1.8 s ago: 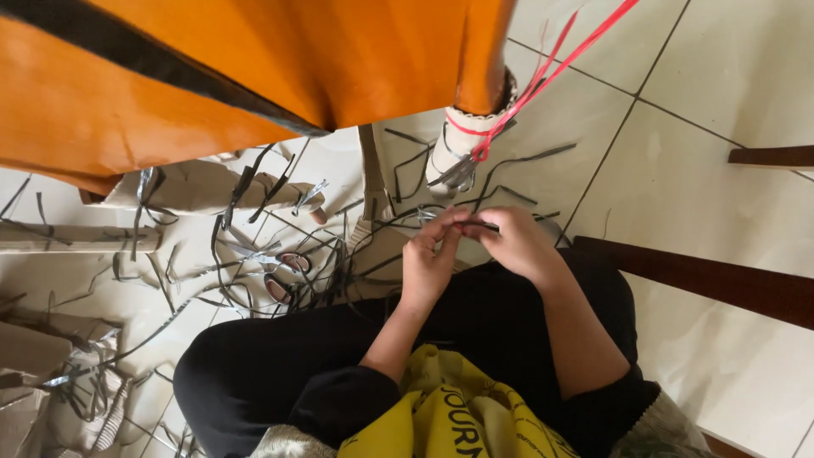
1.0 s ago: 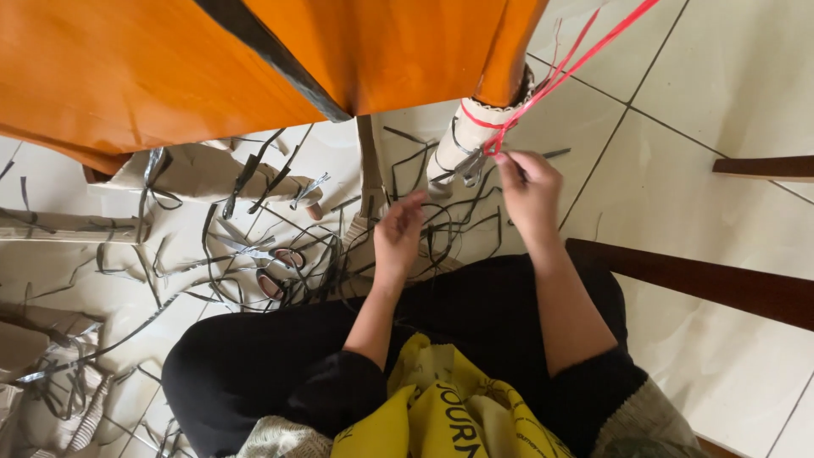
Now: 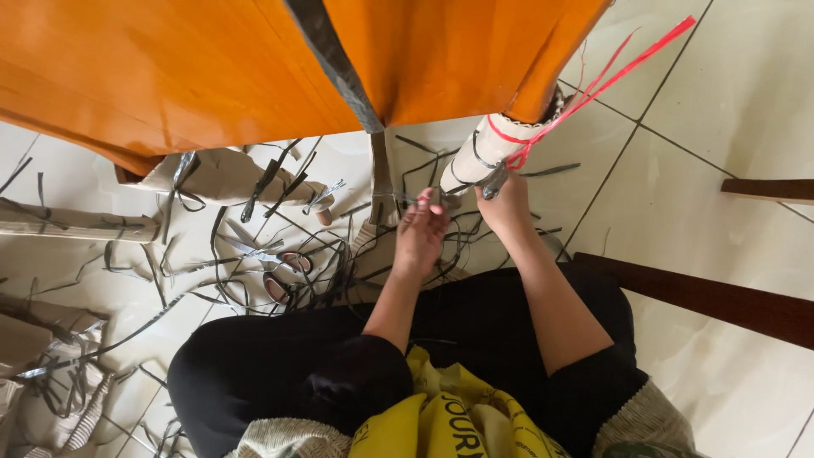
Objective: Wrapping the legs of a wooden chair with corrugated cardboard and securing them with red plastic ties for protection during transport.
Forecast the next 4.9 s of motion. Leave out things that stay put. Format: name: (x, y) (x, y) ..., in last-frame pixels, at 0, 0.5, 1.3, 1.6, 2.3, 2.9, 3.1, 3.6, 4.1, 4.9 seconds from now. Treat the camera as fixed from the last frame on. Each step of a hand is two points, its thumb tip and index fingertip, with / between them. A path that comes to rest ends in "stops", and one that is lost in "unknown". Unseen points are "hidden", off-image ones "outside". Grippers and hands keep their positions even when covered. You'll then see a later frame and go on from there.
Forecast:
dark grey plastic tie: (455, 192) (459, 206) (464, 218) (463, 212) (463, 205) (463, 210) (461, 208) (454, 200) (452, 199) (463, 197)
left hand: (420, 198)/(430, 192) (472, 210)/(468, 215) (462, 238)/(463, 232) (456, 216)/(455, 208) (459, 213)/(456, 202) (457, 218)/(455, 210) (452, 219)/(452, 213) (416, 202)/(433, 212) (402, 205)/(406, 215) (457, 201)/(456, 205)
right hand: (481, 182)/(485, 176) (480, 206)/(478, 207) (466, 223)/(467, 218) (468, 227)/(467, 223) (463, 209)/(468, 205) (473, 213)/(468, 205) (471, 214)/(467, 208) (478, 216)/(471, 219) (504, 180)/(500, 185) (497, 208)/(497, 209)

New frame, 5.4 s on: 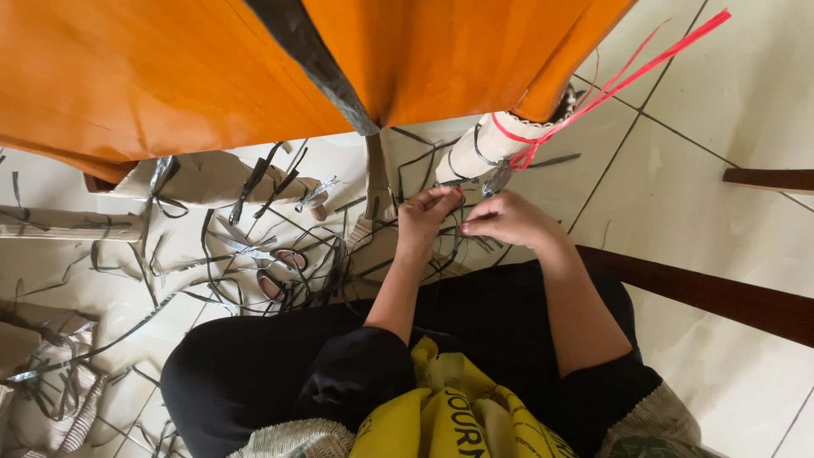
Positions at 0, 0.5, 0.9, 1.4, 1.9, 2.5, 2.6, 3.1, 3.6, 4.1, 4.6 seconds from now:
left hand: (460, 193)/(455, 191) (458, 191)/(455, 189) (456, 194)/(454, 190) (450, 194)/(454, 192) (455, 199)/(456, 196) (452, 197)/(455, 195) (450, 198)/(453, 194) (460, 198)/(459, 187) (453, 196)/(453, 191) (444, 199)/(444, 199) (448, 202)/(449, 201)
right hand: (465, 230)/(470, 232) (465, 183)/(473, 178) (455, 197)/(469, 195) (460, 197)/(473, 198) (459, 189)/(468, 188) (462, 189)/(473, 178) (460, 191)/(472, 177) (472, 197)/(481, 179) (470, 199)/(482, 184) (484, 172)/(488, 171) (475, 170)/(477, 160)

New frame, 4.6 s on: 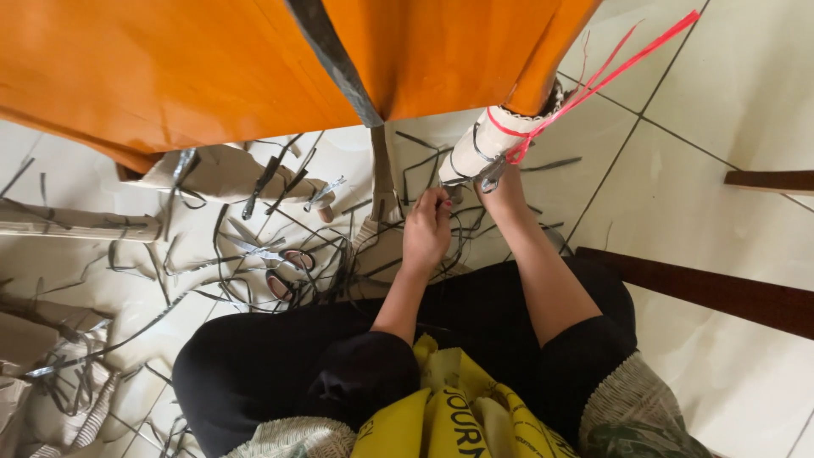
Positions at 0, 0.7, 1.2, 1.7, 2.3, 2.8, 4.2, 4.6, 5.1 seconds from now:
orange wooden chair: (305, 76) (305, 76) outside outside (392, 0) (455, 27) (270, 59) (253, 105) (292, 100)
dark grey plastic tie: (458, 183) (445, 172) (424, 185) (395, 202) (384, 254) hidden hidden hidden hidden
left hand: (447, 202)/(447, 201) (424, 218)/(429, 207) (257, 200)/(250, 195) (281, 156)/(227, 131) (253, 157)/(208, 137) (274, 120)/(230, 98) (296, 246)/(313, 251) (252, 349)/(200, 299) (288, 245)/(240, 260)
right hand: (473, 172)/(475, 162) (507, 145)/(519, 112) (599, 52)/(524, 27) (579, 82)/(525, 85) (547, 178)/(516, 145) (517, 233)/(502, 211) (243, 303)/(249, 249) (412, 226)/(412, 196) (444, 80)/(476, 98)

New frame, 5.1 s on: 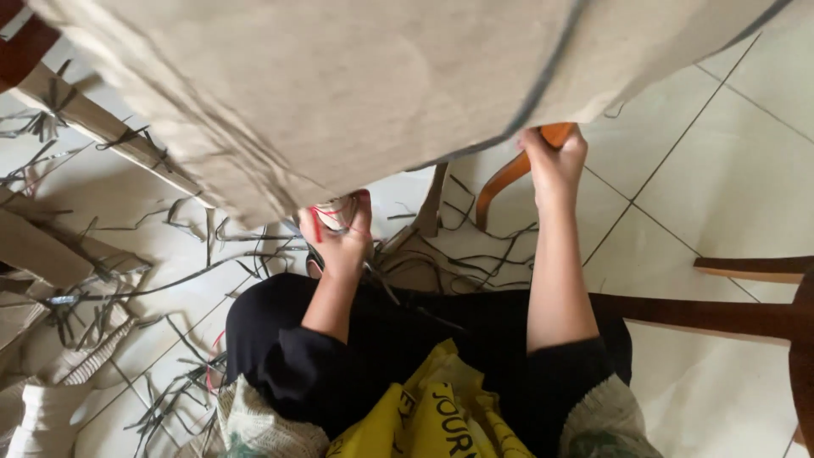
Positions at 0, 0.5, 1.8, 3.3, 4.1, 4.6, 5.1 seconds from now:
orange wooden chair: (420, 102) (389, 95) (536, 114) (514, 118) (504, 130) (512, 120) (534, 124)
left hand: (372, 198)/(336, 196) (344, 188)/(333, 188) (400, 149)/(395, 146) (406, 202)/(358, 172) (453, 349)/(453, 331) (449, 351)/(439, 346) (451, 353)/(444, 355)
right hand: (519, 119)/(534, 136) (534, 161)/(545, 163) (589, 204)/(594, 203) (524, 226)/(540, 219) (505, 231)/(508, 244) (504, 226)/(508, 239) (515, 221)/(517, 235)

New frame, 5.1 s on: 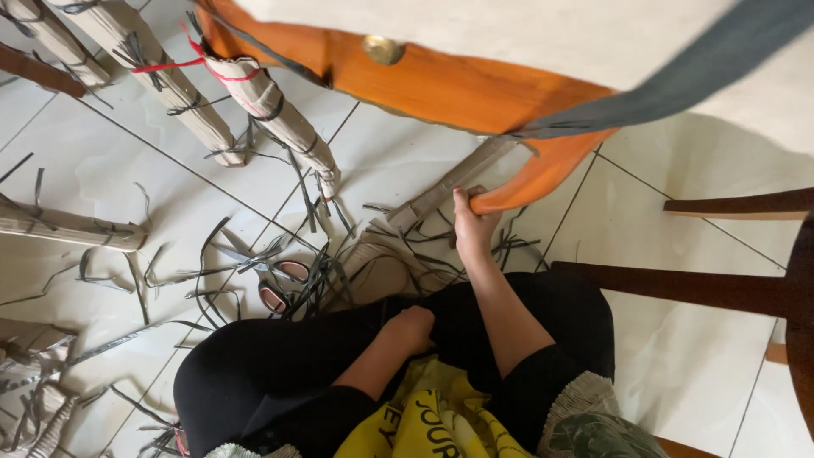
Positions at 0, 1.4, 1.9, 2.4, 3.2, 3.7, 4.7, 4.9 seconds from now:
orange wooden chair: (445, 76) (490, 176) stops
corrugated cardboard sleeve: (448, 184) (448, 184) (438, 189) (398, 218) (321, 290) (304, 256) stops
dark grey plastic tie strands: hidden hidden hidden hidden hidden (385, 251) (393, 238) (409, 259)
left hand: (426, 338)/(420, 340) (439, 343)/(441, 332) (442, 337)/(445, 331) (440, 338)/(433, 330) (341, 297)/(331, 279) (321, 273)/(310, 252) stops
right hand: (460, 189)/(464, 206) (411, 259)/(412, 252) (413, 250)/(406, 254) (386, 264)/(375, 269) (384, 271)/(389, 251) (381, 271)/(378, 259) (412, 246)/(403, 236) (421, 245)/(406, 245)

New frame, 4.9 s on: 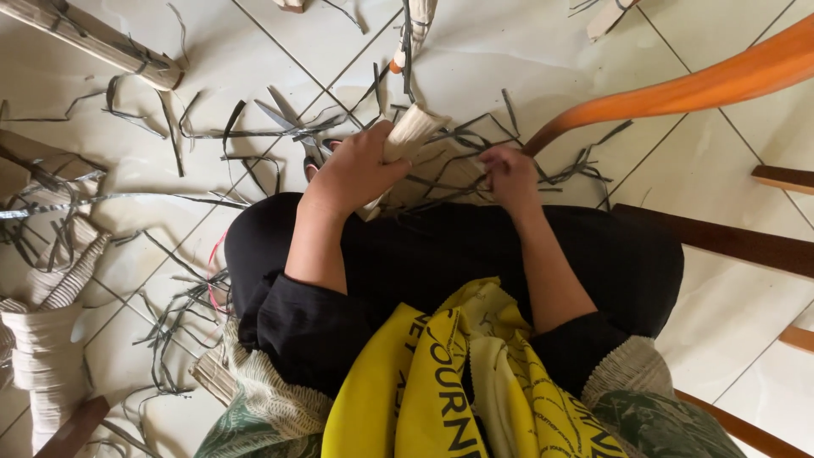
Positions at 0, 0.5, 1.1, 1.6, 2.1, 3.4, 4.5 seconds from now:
corrugated cardboard sleeve: (399, 149) (407, 151) (409, 144) (505, 184) (570, 180) (640, 93) (614, 118)
dark grey plastic tie strands: (478, 176) (451, 182) (484, 182) (560, 216) (659, 227) outside (770, 70)
left hand: (404, 167)/(393, 145) (411, 170)/(396, 149) (415, 167)/(402, 145) (515, 228)/(519, 200) (619, 235)/(591, 177) (703, 83)/(707, 54) (674, 66)/(676, 29)
right hand: (496, 163)/(479, 159) (452, 189)/(448, 181) (478, 164)/(473, 169) (562, 187)/(546, 149) (717, 211)/(638, 235) (800, 78)/(812, 121) (735, 87)/(724, 55)

